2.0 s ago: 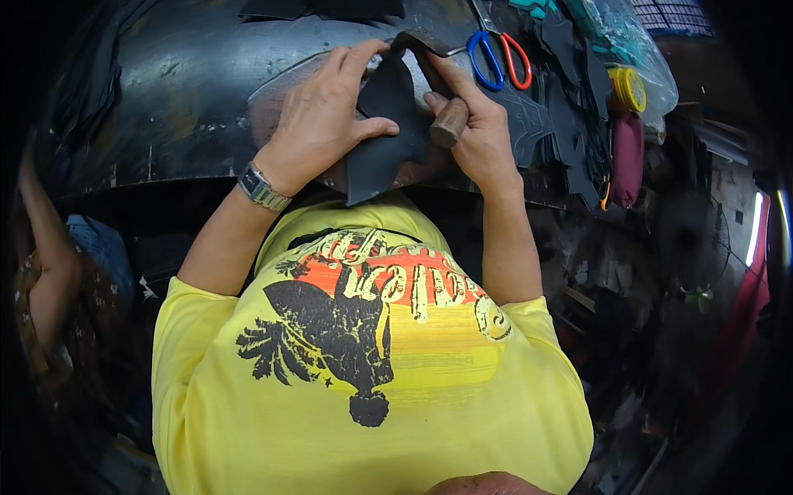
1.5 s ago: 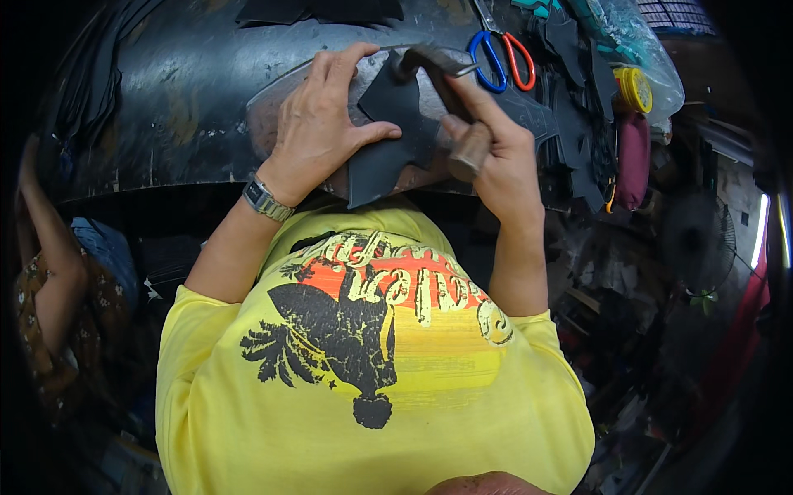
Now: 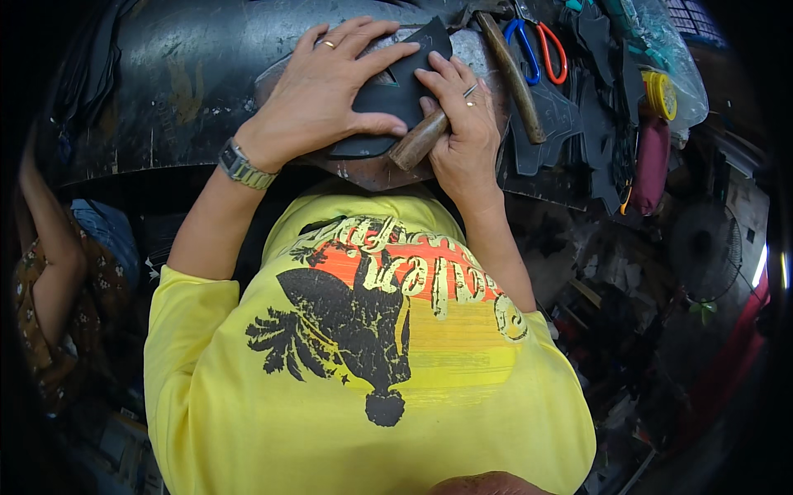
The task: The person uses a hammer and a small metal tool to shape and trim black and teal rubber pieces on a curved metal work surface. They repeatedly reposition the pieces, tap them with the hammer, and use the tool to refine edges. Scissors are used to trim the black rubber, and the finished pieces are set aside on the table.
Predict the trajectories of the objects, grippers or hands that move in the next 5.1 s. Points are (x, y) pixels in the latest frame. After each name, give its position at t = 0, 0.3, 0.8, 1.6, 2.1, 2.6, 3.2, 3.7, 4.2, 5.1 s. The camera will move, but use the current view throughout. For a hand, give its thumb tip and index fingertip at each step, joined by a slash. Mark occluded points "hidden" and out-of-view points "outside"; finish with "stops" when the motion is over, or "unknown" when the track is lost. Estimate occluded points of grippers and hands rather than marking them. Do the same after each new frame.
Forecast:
wooden-handled awl: (425, 134) (426, 128) (420, 133) (460, 161) (443, 141) (446, 125) (494, 144) (683, 206) (548, 46) (446, 100)
black rubber piece: (389, 97) (388, 95) (386, 94) (433, 84) (434, 70) (421, 88) (448, 101) (664, 150) (469, 56) outside
left hand: (395, 119)/(416, 44) (367, 148)/(398, 57) (369, 146)/(394, 54) (423, 123)/(439, 73) (419, 148)/(446, 85) (417, 147)/(439, 66) (424, 171)/(431, 45) (413, 144)/(437, 78) (425, 143)/(435, 90) (419, 133)/(434, 101)
right hand: (427, 100)/(421, 71) (427, 97)/(420, 68) (424, 99)/(417, 72) (445, 114)/(462, 88) (442, 108)/(455, 85) (441, 109)/(448, 87) (496, 128)/(507, 116) (672, 173)/(686, 179) (509, 39)/(521, 24) (418, 75)/(437, 67)

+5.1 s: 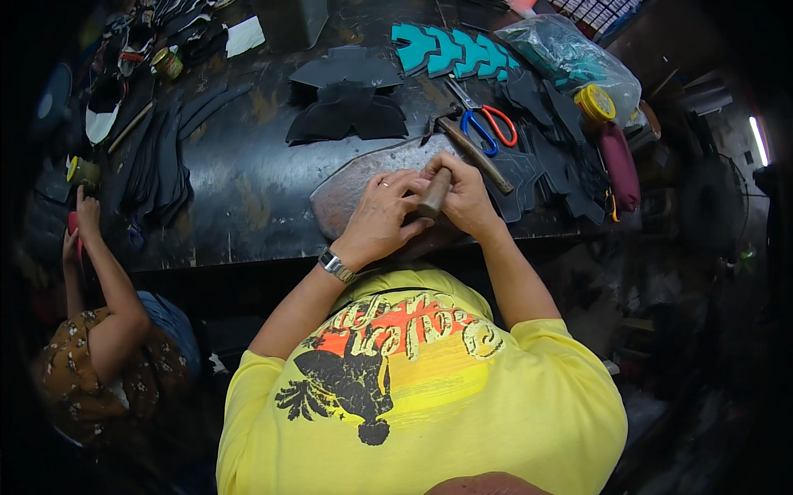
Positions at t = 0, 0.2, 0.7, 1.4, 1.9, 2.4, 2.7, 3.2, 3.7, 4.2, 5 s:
wooden-handled awl: (436, 191) (465, 178) (448, 173) (456, 183) (454, 187) (455, 192) (455, 192) (451, 164) (386, 150) (384, 52) (370, 67)
small stack of black rubber pieces: (347, 124) (347, 124) (347, 124) (347, 124) (347, 124) (347, 124) (347, 124) (356, 126) (357, 134) (350, 60) (332, 97)
thick stack of dark rubber pieces: (346, 71) (346, 71) (346, 71) (346, 71) (346, 71) (346, 71) (346, 71) (346, 71) (346, 71) (346, 71) (336, 120)
left hand: (427, 222)/(431, 196) (425, 222)/(428, 198) (419, 216)/(421, 194) (428, 213)/(433, 196) outside/(593, 382) (513, 422)/(539, 347) (370, 241)/(412, 176) (323, 143)/(319, 121) (342, 154)/(330, 124) (337, 68)/(321, 48) (319, 105)/(297, 98)
right hand: (413, 179)/(424, 170) (433, 161)/(428, 157) (420, 168)/(422, 164) (424, 174)/(427, 169) (422, 179)/(426, 173) (421, 183)/(425, 174) (423, 183)/(426, 175) (417, 160)/(428, 135) (393, 148)/(381, 116) (363, 56)/(370, 43) (336, 77)/(346, 89)

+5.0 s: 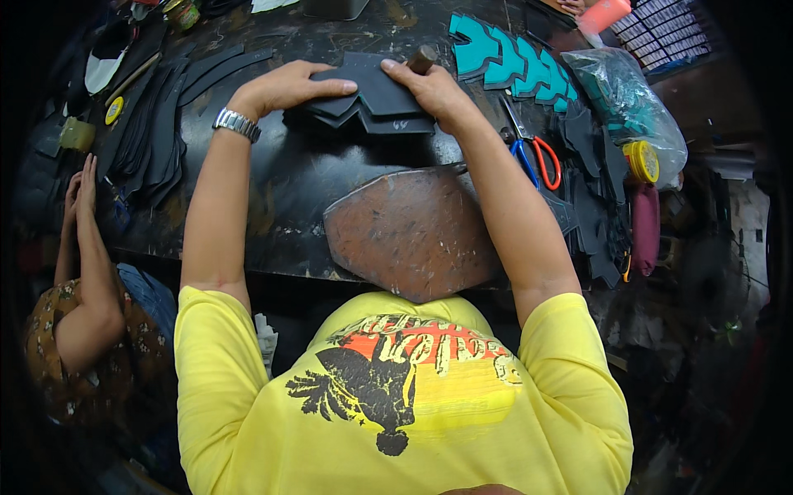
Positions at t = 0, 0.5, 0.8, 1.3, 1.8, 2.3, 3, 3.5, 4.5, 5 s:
wooden-handled awl: (421, 59) (483, 78) (474, 160) (461, 100) (430, 85) (423, 81) (434, 91) (471, 84) (462, 143) (514, 163)
small stack of black rubber pieces: (369, 87) (354, 99) (403, 108) (374, 95) (376, 96) (375, 100) (373, 101) (367, 98) (350, 106) (350, 106)
thick stack of dark rubber pieces: (369, 116) (352, 128) (394, 134) (372, 132) (379, 138) (377, 145) (375, 145) (365, 139) (343, 135) (343, 135)
left hand: (351, 92)/(325, 74) (333, 93)/(313, 37) (393, 156)/(415, 63) (381, 115)/(361, 52) (390, 122)/(361, 65) (389, 127)/(363, 69) (391, 129)/(364, 71) (381, 100)/(352, 19) (300, 151)/(250, 75) (376, 203)/(379, 190)
right hand: (379, 64)/(385, 77) (439, 60)/(433, 66) (434, 141)/(438, 138) (415, 96)/(427, 86) (395, 96)/(398, 84) (384, 101)/(390, 87) (399, 107)/(402, 88) (423, 71)/(425, 78) (436, 136)/(450, 110) (547, 176)/(536, 157)

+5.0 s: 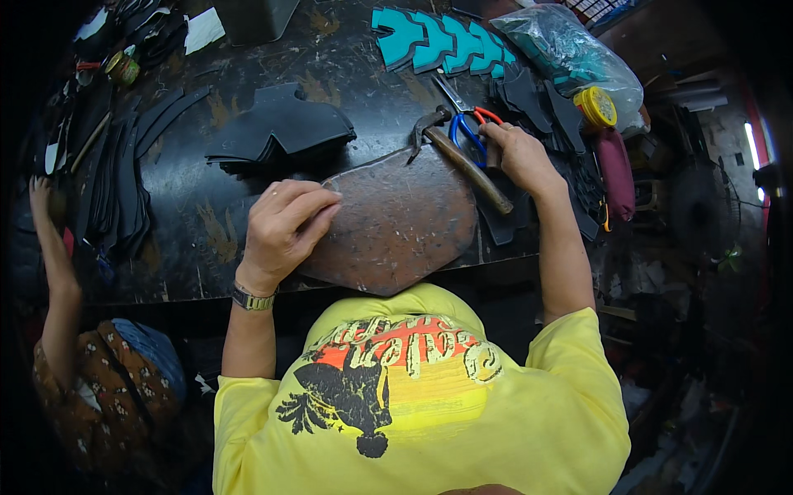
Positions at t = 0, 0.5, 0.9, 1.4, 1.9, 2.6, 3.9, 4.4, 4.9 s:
wooden-handled awl: (462, 139) (509, 150) stops
small stack of black rubber pieces: (283, 121) (277, 119) (272, 71) stops
thick stack of dark rubber pieces: (280, 150) (277, 147) (272, 117) (272, 96) stops
black and teal rubber piece: (398, 37) (398, 37) (398, 37) (398, 41) (404, 29) (346, 191) (354, 200) stops
scissors with red and blue handles: (467, 120) (467, 120) (467, 120) (467, 120) (467, 120) (467, 119) (466, 115) (492, 102) (479, 130)
left hand: (325, 208)/(324, 194) (316, 213)/(300, 177) (316, 168)/(298, 135) (319, 158)/(309, 115) (312, 147)/(312, 123) (359, 210)/(359, 188) (379, 221)/(379, 219) stops
right hand: (499, 143)/(483, 127) (341, 119)/(340, 96) (350, 64)/(359, 49) (396, 53)/(409, 21) (429, 21)/(432, 11) (470, 130)/(479, 106) (478, 126)/(485, 109) (502, 133)/(494, 106) (486, 147)/(488, 120)

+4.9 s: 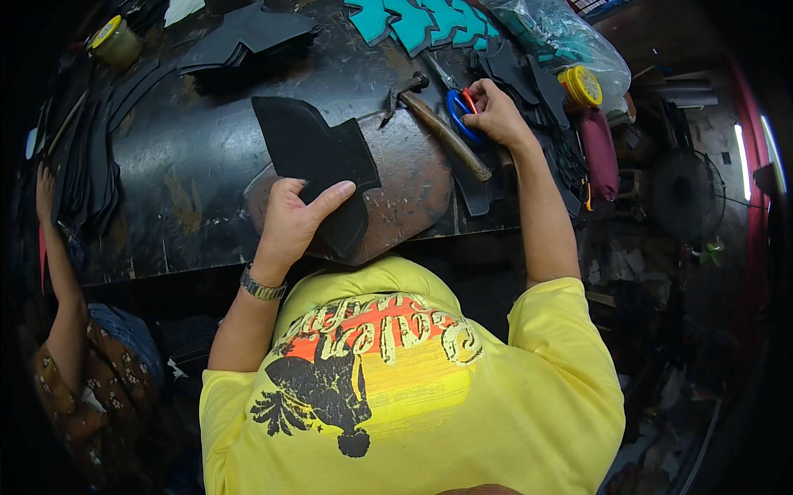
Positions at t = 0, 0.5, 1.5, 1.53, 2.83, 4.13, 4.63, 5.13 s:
black and teal rubber piece: (322, 163) (322, 166) (334, 170) stops
scissors with red and blue handles: (458, 101) (504, 58) (426, 259) (425, 259) (424, 260) (428, 258) stops
left hand: (347, 186)/(349, 185) (345, 189)/(348, 184) (352, 172)/(365, 175) (354, 173)/(366, 175) (349, 181)/(363, 189) stops
right hand: (465, 119)/(469, 93) (491, 80)/(497, 52) (413, 287)/(412, 264) (412, 286)/(411, 264) (413, 291)/(414, 270) (420, 290)/(417, 269) stops

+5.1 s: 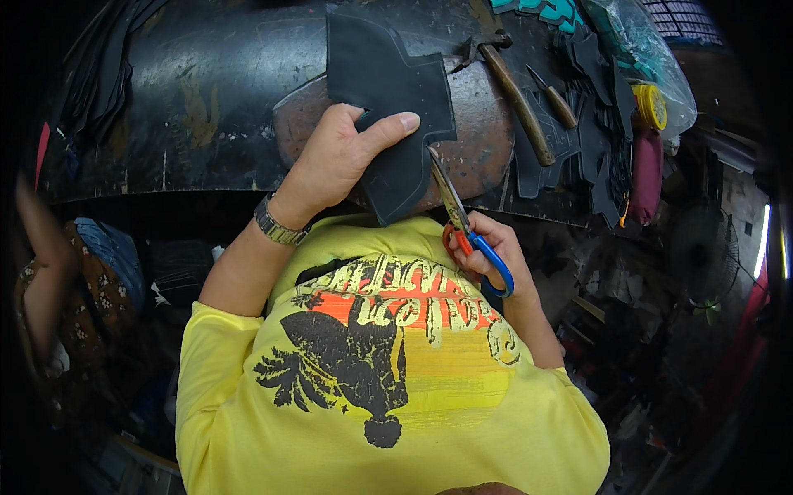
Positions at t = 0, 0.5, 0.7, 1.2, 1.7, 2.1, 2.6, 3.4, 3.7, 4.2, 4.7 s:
black and teal rubber piece: (394, 108) (395, 111) (445, 188) (413, 118) (384, 97) stops
scissors with red and blue handles: (467, 231) (543, 198) (575, 148) (565, 144) (475, 230) (476, 225) (474, 224) (470, 218) stops
left hand: (410, 118)/(416, 127) (418, 134)/(420, 137) (441, 217)/(411, 204) (422, 160)/(433, 137) (394, 122)/(404, 114) (388, 118)/(408, 110) (384, 112)/(412, 118) (388, 120)/(403, 108) (386, 119)/(403, 109) (388, 124)/(402, 116) (385, 122)/(399, 118)
right hand: (453, 259)/(452, 243) (556, 240)/(509, 190) (532, 177)/(532, 126) (501, 146)/(529, 117) (483, 271)/(453, 232) (483, 257)/(457, 227) (478, 253)/(457, 232) (467, 251)/(453, 226) (471, 254)/(452, 222) (462, 253)/(451, 227) (462, 255)/(451, 227)

